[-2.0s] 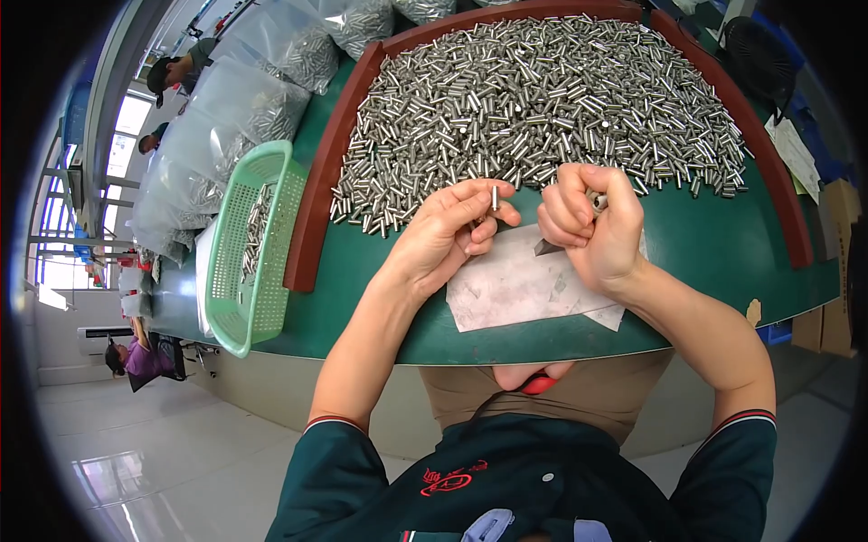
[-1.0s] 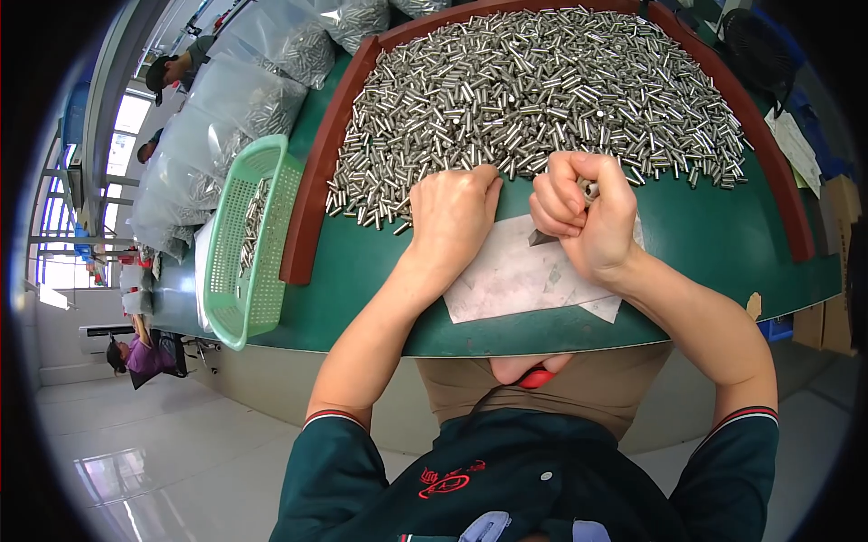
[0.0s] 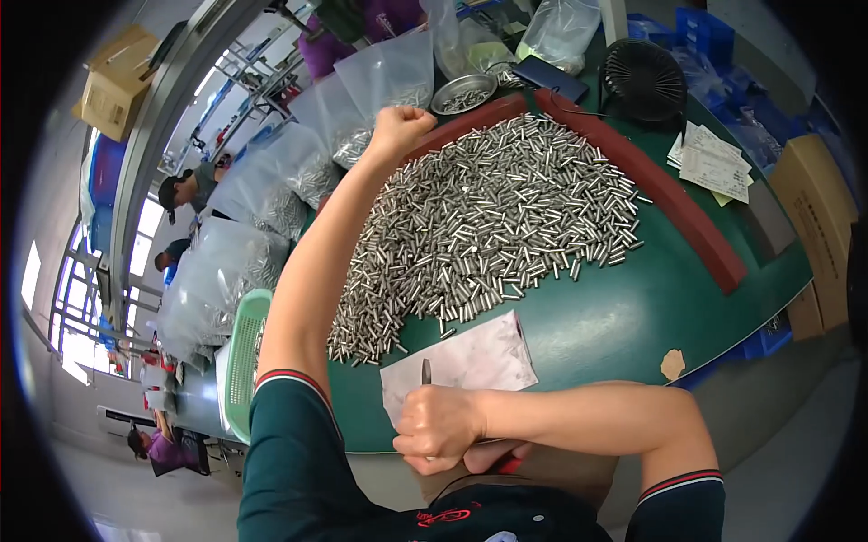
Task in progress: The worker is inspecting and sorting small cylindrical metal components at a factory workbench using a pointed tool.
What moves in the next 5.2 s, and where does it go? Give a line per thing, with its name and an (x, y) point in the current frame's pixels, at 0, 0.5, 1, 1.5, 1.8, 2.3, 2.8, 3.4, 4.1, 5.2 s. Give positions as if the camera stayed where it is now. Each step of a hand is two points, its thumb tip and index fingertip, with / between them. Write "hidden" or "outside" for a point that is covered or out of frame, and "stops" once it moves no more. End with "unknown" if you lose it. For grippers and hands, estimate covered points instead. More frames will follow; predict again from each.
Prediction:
pointed metal scraper tool: (426, 374) (428, 356) (423, 359) (424, 355) (428, 355) (430, 353) hidden hidden hidden hidden
small cylindrical metal pin: hidden hidden hidden hidden hidden hidden hidden (407, 344) (389, 342) hidden
left hand: (423, 124)/(421, 129) (452, 95)/(443, 96) (445, 100)/(443, 100) (438, 95)/(439, 100) (405, 122)/(413, 128) (242, 287)/(248, 291) (341, 348)/(337, 344) (399, 347)/(396, 341) (382, 340)/(395, 338) (392, 347)/(386, 346)
right hand: (408, 454)/(422, 442) (404, 439)/(416, 429) (401, 439)/(412, 429) (402, 431)/(415, 422) (409, 432)/(423, 422) (426, 427)/(435, 419) (416, 375)/(441, 364) (427, 391)/(440, 382) (425, 364)/(440, 363) (415, 358)/(440, 359)

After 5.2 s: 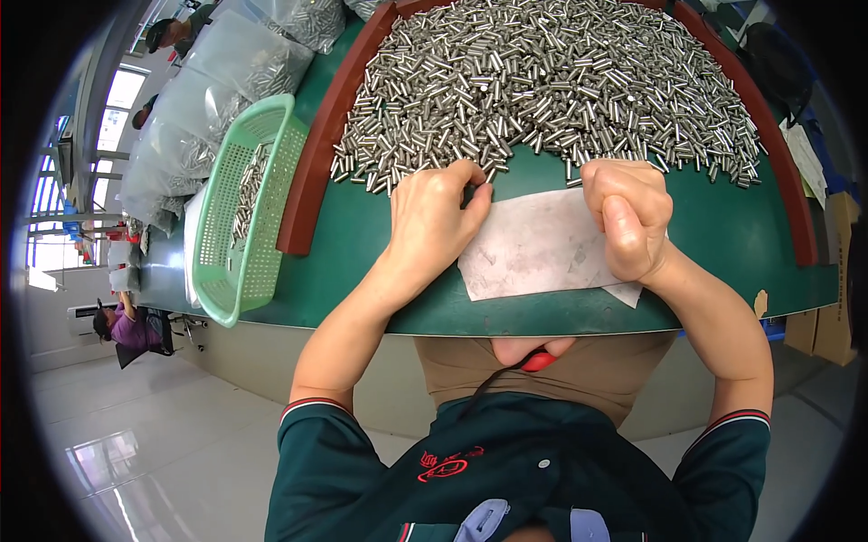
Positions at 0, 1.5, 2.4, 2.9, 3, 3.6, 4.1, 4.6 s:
small cylindrical metal pin: hidden (486, 169) (532, 223) stops
left hand: (485, 190)/(473, 186) (475, 179)/(495, 165) (517, 228)/(508, 226) (517, 230)/(508, 229) stops

